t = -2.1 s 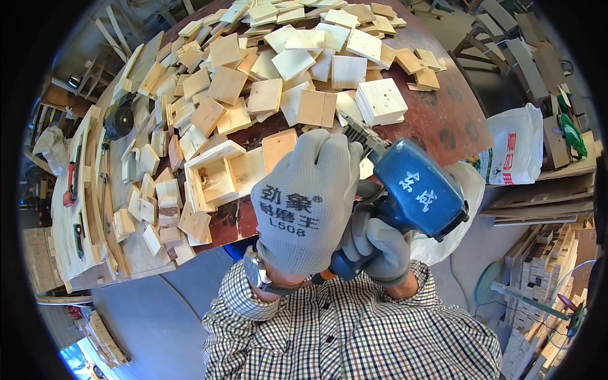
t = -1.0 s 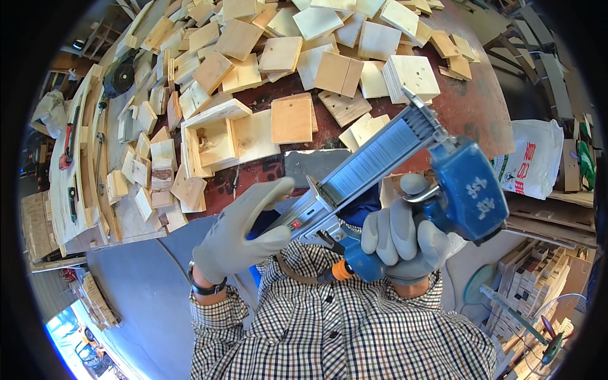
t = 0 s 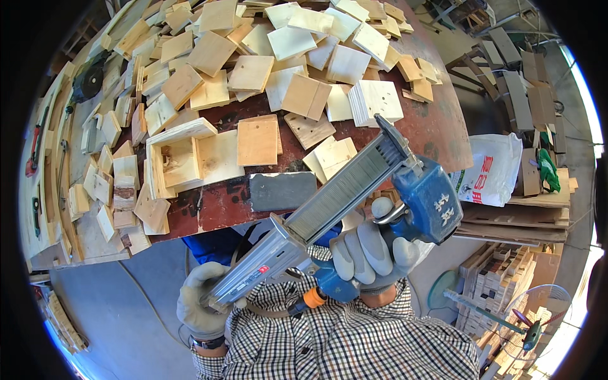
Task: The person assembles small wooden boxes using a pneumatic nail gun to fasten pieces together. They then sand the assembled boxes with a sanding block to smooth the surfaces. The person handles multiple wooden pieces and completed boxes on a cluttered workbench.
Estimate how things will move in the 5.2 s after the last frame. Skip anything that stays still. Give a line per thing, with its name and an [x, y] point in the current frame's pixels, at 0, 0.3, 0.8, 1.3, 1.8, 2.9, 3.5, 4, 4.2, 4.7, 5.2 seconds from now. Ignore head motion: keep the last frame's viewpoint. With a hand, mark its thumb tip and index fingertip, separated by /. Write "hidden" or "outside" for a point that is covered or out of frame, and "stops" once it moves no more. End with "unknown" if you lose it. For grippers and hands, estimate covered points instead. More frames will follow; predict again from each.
blue pneumatic nail gun: [385, 214] [375, 219] [350, 223] [368, 218] [370, 226] [373, 225] [366, 231] [353, 220] [354, 214] [343, 201] [330, 189]
left hand: [219, 291]/[213, 267] [225, 286]/[219, 263] [217, 282]/[226, 256] [171, 280]/[212, 266] [170, 283]/[212, 270] [171, 280]/[211, 269] [180, 280]/[221, 271] [226, 276]/[226, 243] [193, 263]/[229, 235] [194, 239]/[233, 209] [237, 247]/[260, 179]
right hand: [412, 243]/[375, 195] [412, 241]/[377, 197] [403, 218]/[371, 183] [393, 263]/[338, 210] [382, 286]/[327, 230] [370, 285]/[316, 232] [374, 296]/[315, 249] [361, 268]/[314, 224] [362, 258]/[316, 216] [354, 238]/[304, 197] [356, 196]/[316, 188]

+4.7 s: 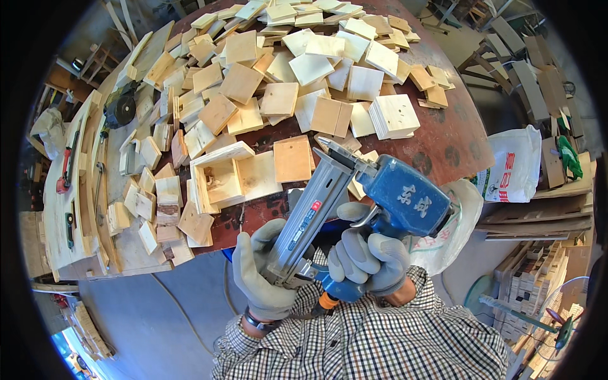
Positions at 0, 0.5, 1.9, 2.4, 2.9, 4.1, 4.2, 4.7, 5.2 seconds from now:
blue pneumatic nail gun: [371, 204] [358, 194] [383, 238] [374, 219] [461, 166] [509, 172] [496, 174] [411, 175] [403, 184]
left hand: [242, 243]/[276, 219] [283, 244]/[299, 191] [303, 262]/[324, 207] [306, 252]/[316, 199] [385, 196]/[387, 130] [235, 226]/[224, 209] [218, 224]/[204, 209] [235, 198]/[221, 172] [225, 202]/[217, 175]
right hand: [381, 234]/[337, 203] [381, 199]/[347, 195] [376, 289]/[315, 263] [366, 253]/[346, 228] [485, 188]/[450, 158] [521, 186]/[498, 153] [512, 203]/[485, 160] [427, 220]/[395, 195] [407, 229]/[390, 205]

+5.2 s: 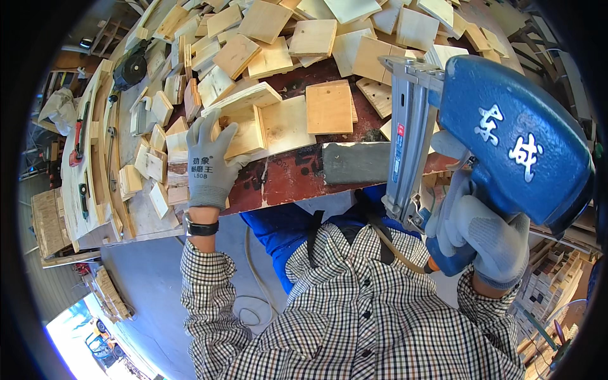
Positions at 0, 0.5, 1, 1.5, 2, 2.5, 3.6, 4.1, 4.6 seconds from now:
blue pneumatic nail gun: [480, 152] [467, 138] [471, 141] [463, 131] [452, 125] [453, 140] [496, 175] [472, 160] [463, 159]
smooth orange plywood square: [329, 107] [329, 107] [329, 107] [329, 107] [329, 107] [329, 107] [329, 107] [238, 137] [242, 133]
left hand: [244, 157]/[234, 126] [245, 156]/[235, 133] [255, 167]/[241, 154] [259, 168]/[207, 144] [258, 168]/[206, 144] [272, 167]/[235, 133] [316, 134]/[330, 97] [238, 160]/[238, 121] [254, 158]/[235, 131]
right hand: [483, 215]/[458, 176] [466, 207]/[449, 172] [479, 184]/[460, 141] [474, 154]/[465, 127] [460, 143]/[451, 119] [448, 186]/[435, 146] [473, 228]/[465, 222] [454, 219]/[448, 185] [438, 221]/[436, 187]

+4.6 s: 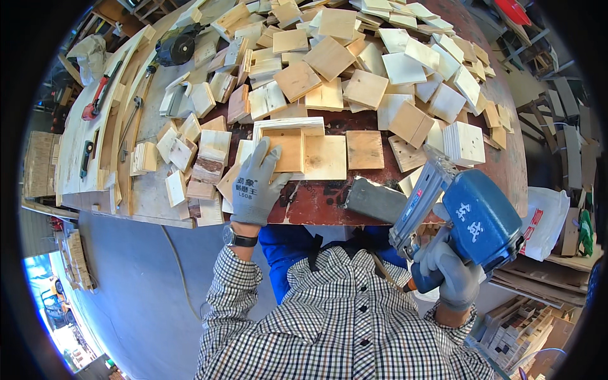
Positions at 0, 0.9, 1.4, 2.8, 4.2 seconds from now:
blue pneumatic nail gun: [461, 218] [346, 127] [336, 121] [329, 123] [329, 123]
left hand: [285, 177]/[277, 148] [300, 175]/[285, 147] [292, 179]/[255, 150] [297, 182]/[285, 157] [295, 181]/[286, 157]
right hand: [436, 257]/[438, 234] [345, 160]/[351, 154] [334, 150]/[350, 153] [320, 153]/[338, 155] [324, 155]/[338, 154]

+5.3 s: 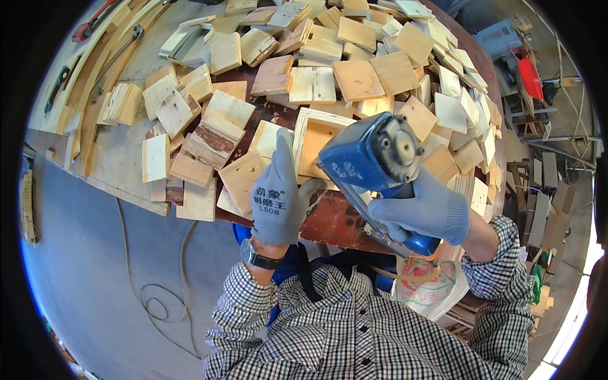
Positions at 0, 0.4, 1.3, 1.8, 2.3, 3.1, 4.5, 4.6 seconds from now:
blue pneumatic nail gun: [375, 166] [370, 168] [363, 163] [528, 266] [503, 280] [499, 270] [484, 249] [484, 250]
grainy tan plywood square: [386, 179] [386, 179] [386, 179] [386, 179] [392, 174] [320, 147] [338, 163] [340, 163]
left hand: [321, 185]/[278, 134] [320, 183]/[284, 137] [313, 184]/[283, 139] [378, 182]/[397, 154] [376, 191]/[388, 160] [299, 168]/[325, 129] [314, 180]/[315, 155] [311, 177]/[304, 150]
right hand: [373, 211]/[371, 201] [367, 209]/[368, 200] [363, 210]/[361, 205] [508, 293]/[508, 257] [484, 306]/[489, 283] [479, 298]/[476, 287] [459, 285]/[461, 273] [460, 285]/[462, 275]

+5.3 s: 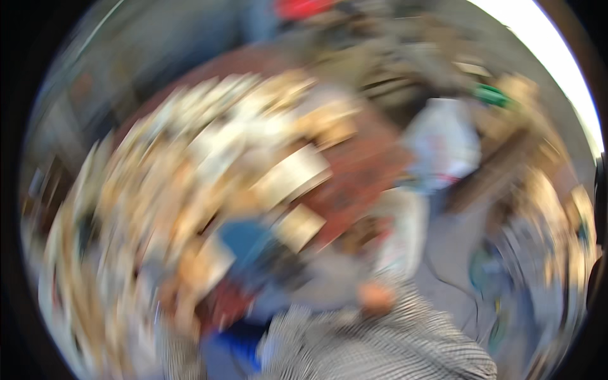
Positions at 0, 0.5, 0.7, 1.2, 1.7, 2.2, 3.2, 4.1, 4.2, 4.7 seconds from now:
blue pneumatic nail gun: [257, 256] [244, 259] [230, 259] [245, 257] [238, 263] [187, 266] [164, 286] [167, 281] stops
left hand: [174, 227]/[169, 228] [197, 242]/[189, 232] [190, 252]/[180, 240] [185, 311]/[165, 296] [191, 314]/[169, 302] [191, 315]/[159, 306] [195, 312]/[166, 301] stops
right hand: [248, 307]/[248, 292] [247, 308]/[240, 282] [241, 295]/[233, 273] [247, 302]/[246, 296] [252, 300]/[248, 292] [211, 297]/[209, 287] [171, 306]/[183, 299] [177, 302]/[182, 291] stops

